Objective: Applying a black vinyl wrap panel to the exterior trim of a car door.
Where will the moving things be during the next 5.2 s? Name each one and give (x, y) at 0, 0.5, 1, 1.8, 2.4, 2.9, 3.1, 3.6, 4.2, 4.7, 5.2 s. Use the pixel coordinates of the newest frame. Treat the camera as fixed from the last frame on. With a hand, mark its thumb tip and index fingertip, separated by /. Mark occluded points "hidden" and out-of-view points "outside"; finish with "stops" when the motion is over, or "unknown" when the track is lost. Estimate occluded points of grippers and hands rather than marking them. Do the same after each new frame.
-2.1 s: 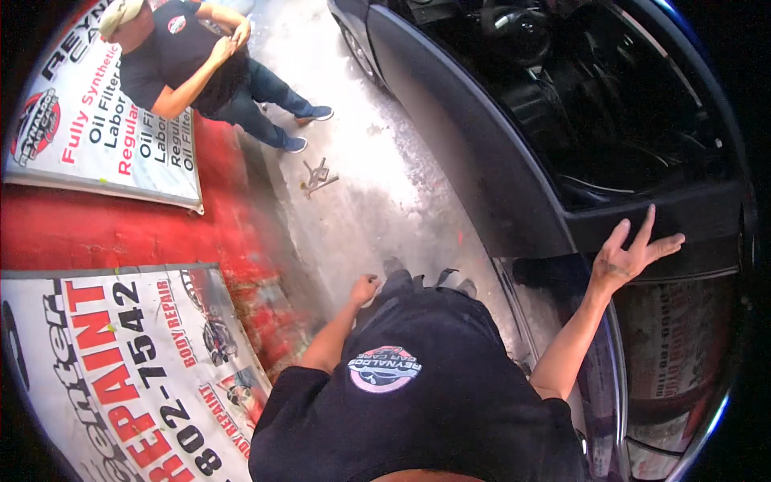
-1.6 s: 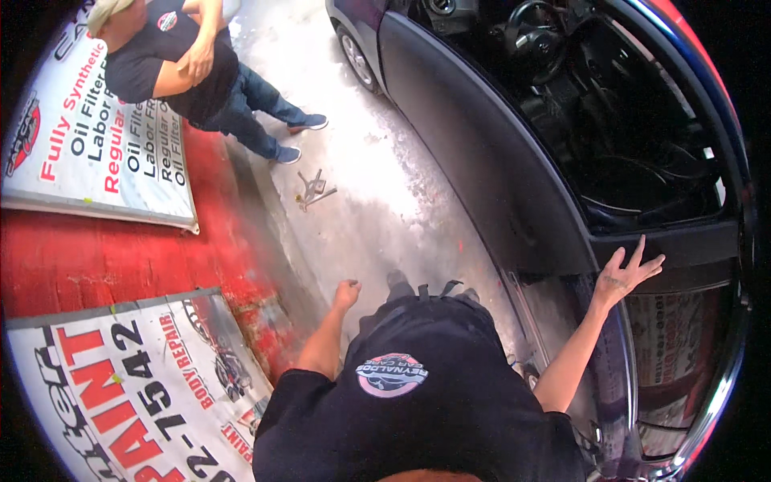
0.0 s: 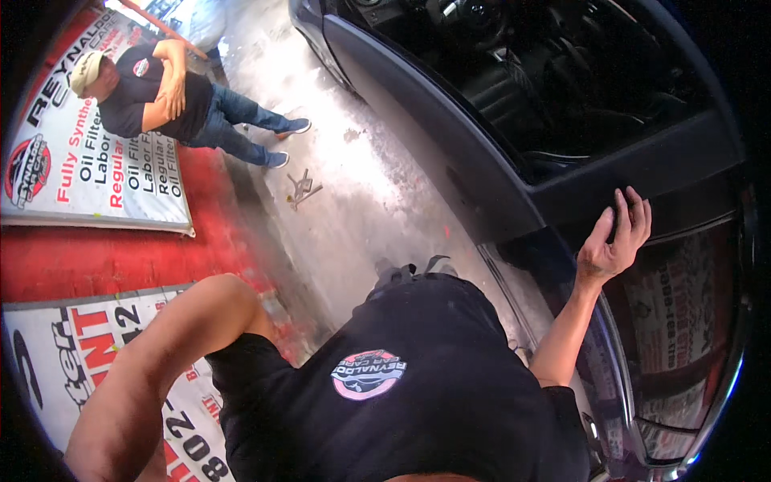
matte dark grey car door: (470, 127) (470, 127) (470, 127) (470, 127) (470, 127) (470, 127) (470, 127) (470, 127) (470, 127) (482, 132) (436, 132)
right hand: (612, 212)/(617, 189) (605, 213)/(608, 191) (610, 218)/(612, 196) (625, 219)/(632, 196) (633, 213)/(635, 192) (643, 204)/(645, 189) (645, 201)/(645, 190) (630, 198)/(631, 195) (629, 188)/(628, 187) (633, 171)/(626, 182) (591, 224)/(588, 228)

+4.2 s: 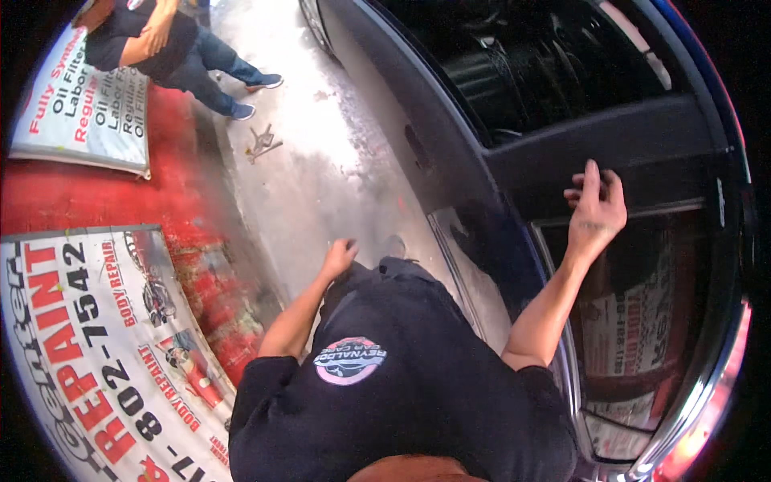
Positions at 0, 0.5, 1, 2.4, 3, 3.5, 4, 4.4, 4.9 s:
matte dark grey car door: (434, 90) (450, 102) (400, 93) (342, 113) (317, 109) (318, 117) (317, 111) (315, 114) (333, 96)
left hand: (361, 246)/(355, 239) (526, 188)/(522, 119) (473, 211)/(479, 144) (366, 359)/(364, 356) (404, 355)/(397, 353) stops
right hand: (593, 163)/(592, 165) (599, 148)/(590, 158) (550, 186)/(546, 192) (350, 179)/(370, 119) (272, 197)/(284, 145) (245, 236)/(249, 154) (229, 238)/(233, 154) (223, 242)/(234, 157) (284, 201)/(315, 122)

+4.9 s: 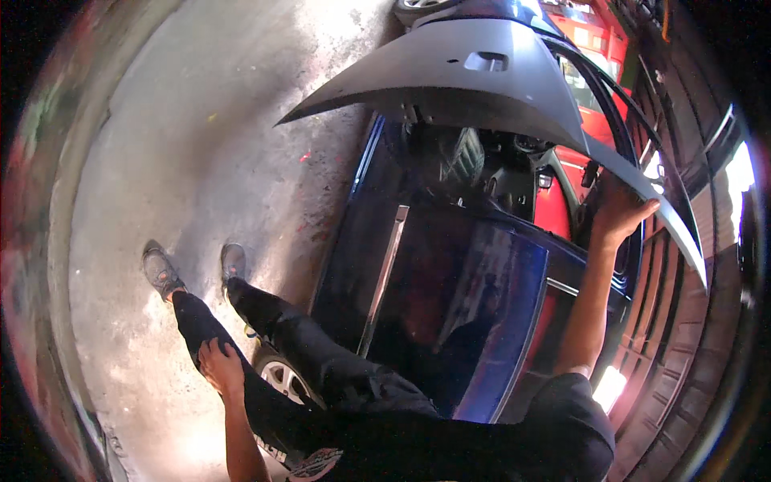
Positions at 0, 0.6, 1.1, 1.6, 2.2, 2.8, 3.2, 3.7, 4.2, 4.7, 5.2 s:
matte dark grey car door: (512, 78) (516, 98) (508, 117) (508, 128) (509, 135) (557, 145) (601, 153) (614, 102) (535, 4) (591, 44) (594, 64)
left hand: (224, 347)/(212, 341) (223, 345)/(212, 340) (223, 345)/(213, 340) (217, 343)/(207, 339) (210, 340)/(201, 338) (175, 327)/(165, 311) (430, 23)/outside unknown
right hand: (644, 180)/(630, 164) (636, 225)/(626, 198) (612, 247)/(607, 226) (583, 248)/(580, 248) (574, 251)/(570, 248) (567, 209)/(558, 209) (597, 140)/(591, 162) (345, 217)/(343, 195) (388, 192)/(377, 182) (358, 238)/(351, 238) (341, 185)/(334, 172)

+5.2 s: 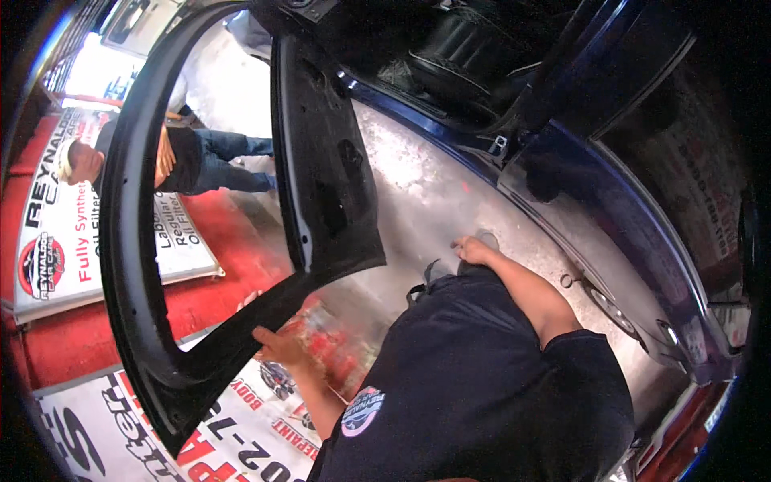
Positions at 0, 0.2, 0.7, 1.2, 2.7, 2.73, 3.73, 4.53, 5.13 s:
matte dark grey car door: (289, 175) (286, 176) (276, 195) (268, 191) (244, 194) (243, 195) (239, 172) (240, 195) (254, 170)
left hand: (251, 325)/(247, 301) (235, 332)/(236, 318) (224, 334)/(225, 320) (210, 328)/(209, 314) (171, 318)/(172, 311) (171, 318)/(172, 311) (164, 325)/(159, 332) (141, 326)/(145, 334) (140, 336)/(147, 341)
right hand: (460, 249)/(454, 243) (485, 239)/(482, 235) (509, 235)/(506, 231) (500, 246)/(495, 242) (515, 257)/(513, 249) (514, 257)/(512, 248) (378, 142)/(374, 118) (446, 150)/(444, 151) (387, 117)/(386, 118)

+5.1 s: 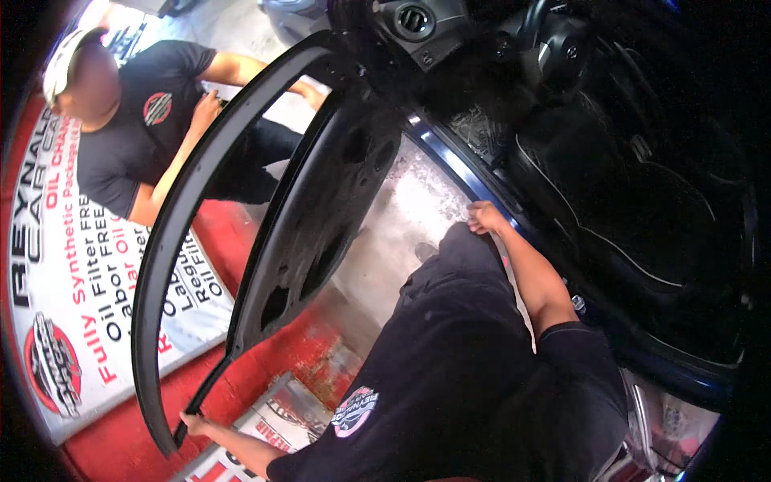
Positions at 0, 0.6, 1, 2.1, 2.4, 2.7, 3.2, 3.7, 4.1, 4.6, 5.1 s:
matte dark grey car door: (289, 211) (299, 173) (300, 170) (285, 180) (281, 167) (295, 171) (304, 165) (310, 169) (309, 166) (311, 170) (308, 173)
left hand: (177, 409)/(183, 411) (209, 356)/(198, 349) (139, 276)/(141, 283) (139, 272)/(150, 279) (142, 262)/(157, 274) (136, 263)/(148, 280) (142, 238)/(148, 257) (138, 248)/(146, 267) stops
right hand: (470, 210)/(467, 206) (406, 109)/(400, 103) (425, 151)/(420, 147) (357, 136)/(357, 136) (492, 150)/(487, 145) (437, 161)/(438, 157) (517, 207)/(515, 206) (475, 194)/(466, 189) (495, 201)/(489, 200) (484, 207)/(474, 202) (479, 202)/(481, 207)

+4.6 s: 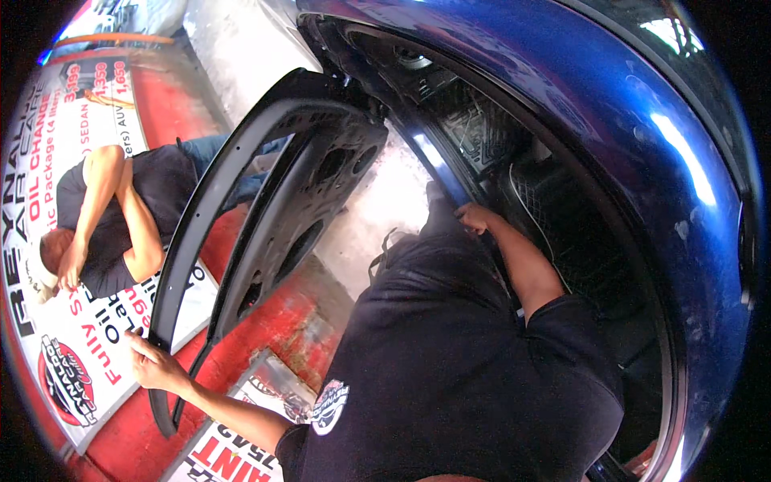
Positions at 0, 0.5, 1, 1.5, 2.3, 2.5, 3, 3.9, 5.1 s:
matte dark grey car door: (275, 214) (271, 217) (271, 215) (272, 217) (273, 215) (271, 217) (271, 216) (267, 219) (323, 259)
left hand: (130, 334)/(136, 330) (131, 334)/(136, 331) (130, 335)/(135, 332) (132, 336)/(132, 331) (129, 356)/(135, 351) (131, 360)/(136, 354) (131, 366)/(137, 357) (133, 369)/(139, 362) outside
right hand: (462, 225)/(454, 215) (457, 221)/(459, 222) (438, 224)/(440, 223) (446, 223)/(448, 222) (460, 227)/(457, 223) (461, 228)/(458, 226) (461, 226)/(456, 221) (463, 224)/(459, 221) (468, 193)/(472, 198)

